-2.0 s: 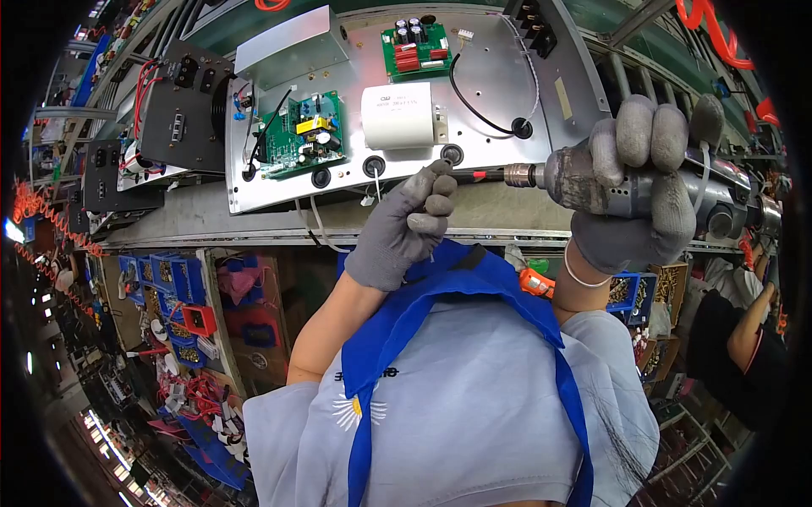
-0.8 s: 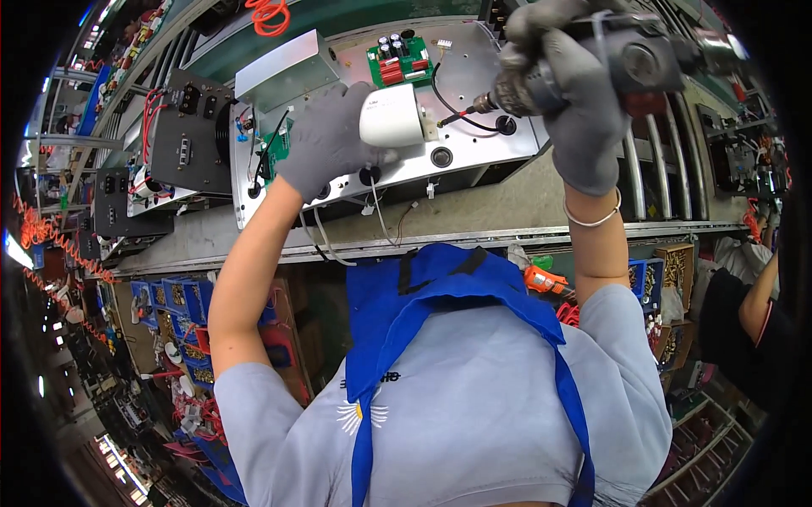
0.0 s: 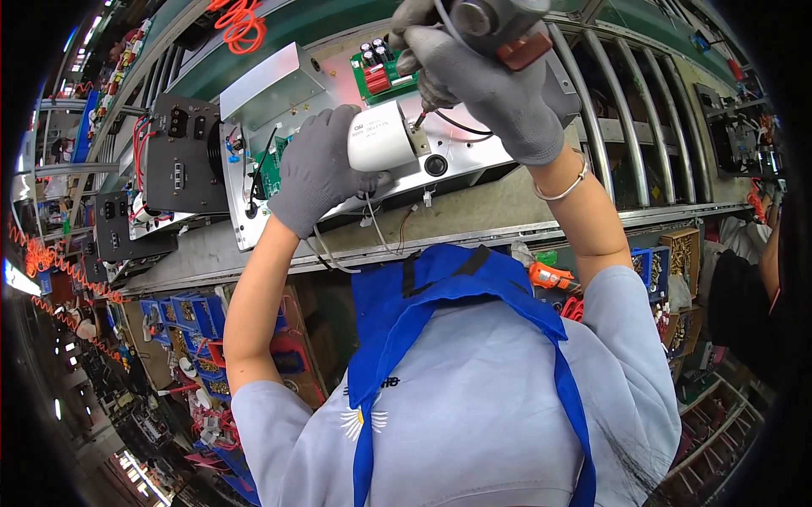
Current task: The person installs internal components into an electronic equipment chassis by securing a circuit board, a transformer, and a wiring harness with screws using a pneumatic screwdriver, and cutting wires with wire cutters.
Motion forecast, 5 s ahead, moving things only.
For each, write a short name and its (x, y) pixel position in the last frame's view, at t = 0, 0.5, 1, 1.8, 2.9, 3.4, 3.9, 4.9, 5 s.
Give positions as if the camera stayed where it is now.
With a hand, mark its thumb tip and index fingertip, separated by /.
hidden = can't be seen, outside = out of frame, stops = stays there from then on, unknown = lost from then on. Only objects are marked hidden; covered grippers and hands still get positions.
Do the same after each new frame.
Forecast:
pneumatic screwdriver: (476, 32) (371, 27) (283, 60) (218, 326) (189, 179) (192, 172) hidden (545, 177) (545, 177)
metal equipment chassis: (378, 137) (378, 137) (378, 137) (378, 137) (378, 137) (378, 137) (378, 137) (389, 120) (392, 117)
left hand: (379, 176)/(360, 115) (380, 177)/(357, 118) (340, 150)/(320, 114) (329, 205)/(358, 195) (385, 197)/(413, 203) (381, 205)/(405, 202) (366, 236)/(387, 233) (511, 91)/(509, 89) (498, 77)/(502, 78)
right hand: (421, 42)/outside (332, 48)/(332, 5) (321, 23)/outside (377, 185)/(278, 28) (240, 122)/(239, 58) (236, 123)/(232, 72) unknown

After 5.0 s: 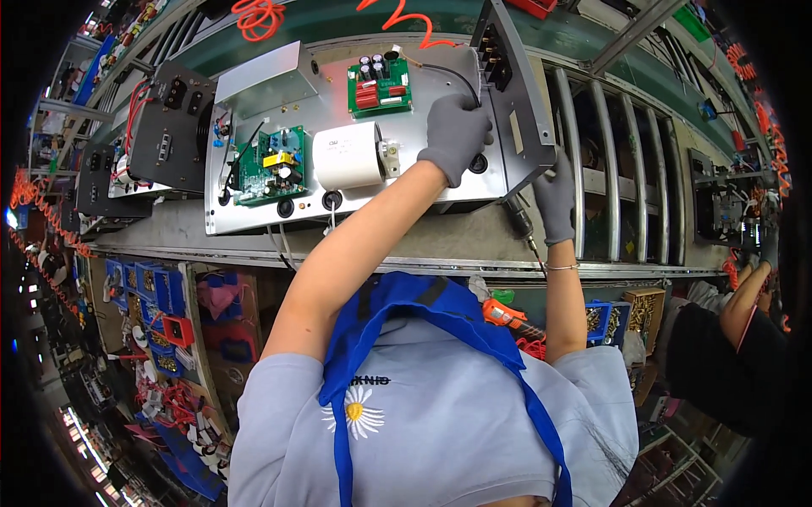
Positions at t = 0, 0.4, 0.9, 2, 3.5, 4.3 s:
metal equipment chassis: (374, 134) (366, 127) (338, 145) (349, 145) stops
small rectangular metal block: hidden hidden hidden (188, 352) (178, 413) (170, 397)
red-handled paste brush: hidden hidden hidden hidden (129, 348) (140, 363)
left hand: (484, 113)/(489, 115) (508, 59)/(497, 58) (478, 4)/outside (198, 355)/(194, 362) (175, 420)/(183, 414) (164, 403)/(175, 393)
right hand: (536, 168)/(548, 144) (534, 194)/(547, 156) (455, 136)/(464, 95) (203, 294)/(194, 283) (149, 361)/(148, 353) (143, 372)/(148, 368)

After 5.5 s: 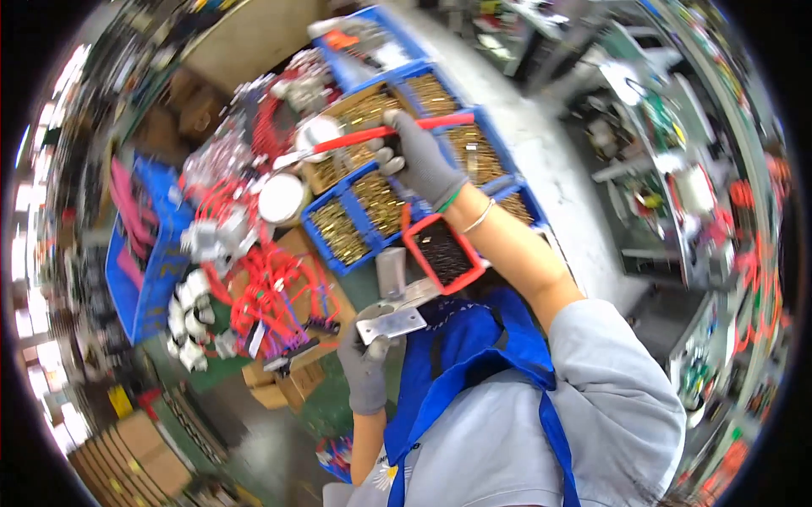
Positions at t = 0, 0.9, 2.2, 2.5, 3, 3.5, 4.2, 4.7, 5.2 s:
small rectangular metal block: (391, 324) (603, 359) hidden hidden hidden hidden hidden hidden hidden
red-handled paste brush: (374, 134) (680, 481) (706, 441) (706, 438) (704, 443) (697, 453) (703, 437) (694, 451) (699, 449)
left hand: (386, 336)/(380, 308) (632, 336)/(610, 352) (696, 397)/(703, 394) stops
right hand: (388, 114)/(369, 129) (682, 492)/(690, 474) (709, 425)/(703, 426) (707, 422)/(704, 421) (705, 428)/(697, 431) (696, 438)/(690, 440) (705, 420)/(700, 421) (697, 435)/(689, 438) (705, 430)/(700, 430)

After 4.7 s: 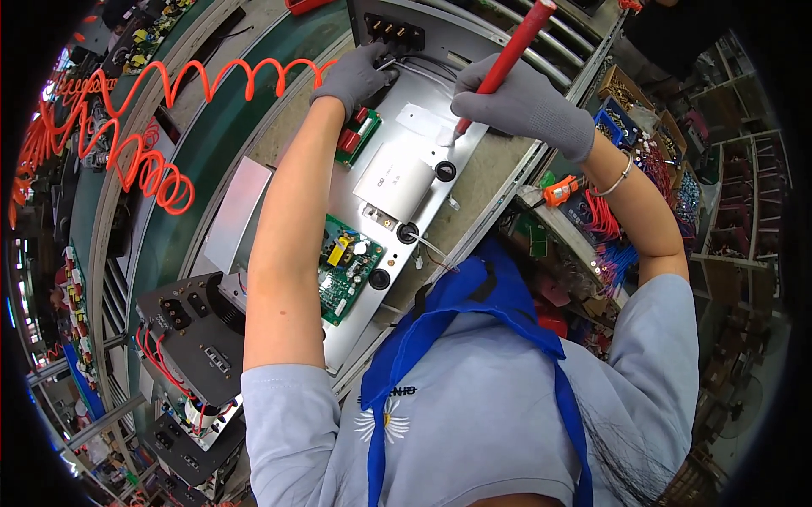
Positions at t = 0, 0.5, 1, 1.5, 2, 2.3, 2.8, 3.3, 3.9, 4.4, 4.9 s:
red-handled paste brush: (502, 66) (492, 54) (477, 48) (473, 46) (477, 41) (476, 36) (476, 41) (467, 57) (494, 50) (516, 62) (482, 45)
right hand: (456, 102)/(471, 107) (436, 80)/(444, 86) (420, 76)/(433, 85) (424, 73)/(439, 80) (417, 75)/(435, 82) (423, 71)/(441, 79) (421, 67)/(432, 76) (414, 86)/(428, 91) (436, 58)/(452, 73) (470, 80)/(482, 92) (430, 58)/(447, 68)

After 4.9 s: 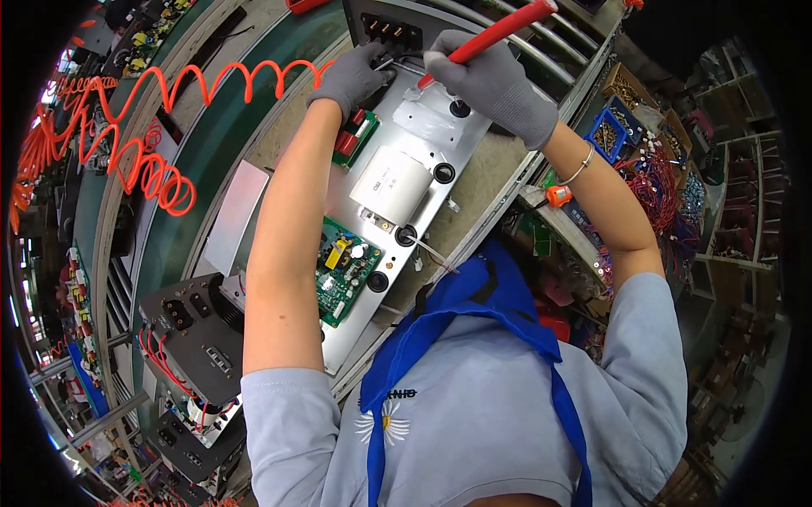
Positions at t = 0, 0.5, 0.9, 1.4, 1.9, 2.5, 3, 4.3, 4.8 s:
small rectangular metal block: hidden hidden hidden hidden (388, 118) (437, 129) (433, 124) (427, 128) (428, 127)
red-handled paste brush: (480, 44) (514, 58) (496, 64) (510, 54) (644, 138) (635, 156) (629, 158) (611, 129) (612, 131)
left hand: (393, 74)/(379, 45) (392, 73)/(379, 47) (391, 73)/(381, 48) (379, 30)/(362, 24) (406, 96)/(408, 87) (460, 176)/(437, 136) (465, 187)/(430, 130) (468, 204)/(434, 138) (468, 206)/(432, 138)
right hand: (426, 59)/(445, 67) (469, 80)/(487, 93) (465, 100)/(479, 110) (479, 62)/(491, 86) (648, 114)/(622, 116) (635, 134)/(612, 135) (620, 140)/(604, 145) (595, 117)/(584, 127) (596, 120)/(585, 129)

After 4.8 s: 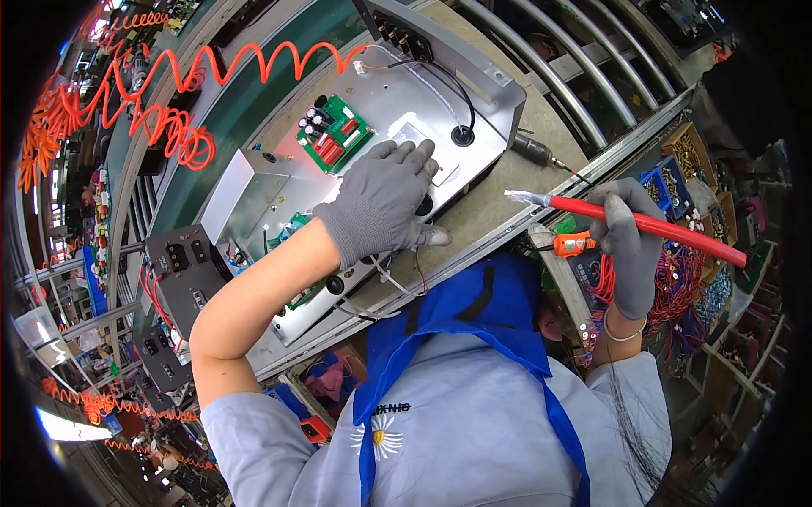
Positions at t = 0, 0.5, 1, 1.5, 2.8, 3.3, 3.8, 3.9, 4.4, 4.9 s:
red-handled paste brush: (627, 219) (619, 217) (619, 223) (618, 248) (244, 471) (268, 465) (271, 460) (276, 465) (283, 488) (283, 488)
red wiring harness with terminal block: hidden hidden hidden hidden (369, 504) (369, 504) (370, 504) (370, 504) (391, 490) (402, 500)
right hand: (613, 199)/(596, 204) (610, 196)/(593, 200) (608, 201)/(592, 204) (616, 214)/(603, 219) (254, 471)/(256, 475) (279, 466)/(280, 468) (285, 458)/(289, 457) (286, 461)/(287, 458) (315, 501)/(315, 500) (303, 491)/(303, 488)

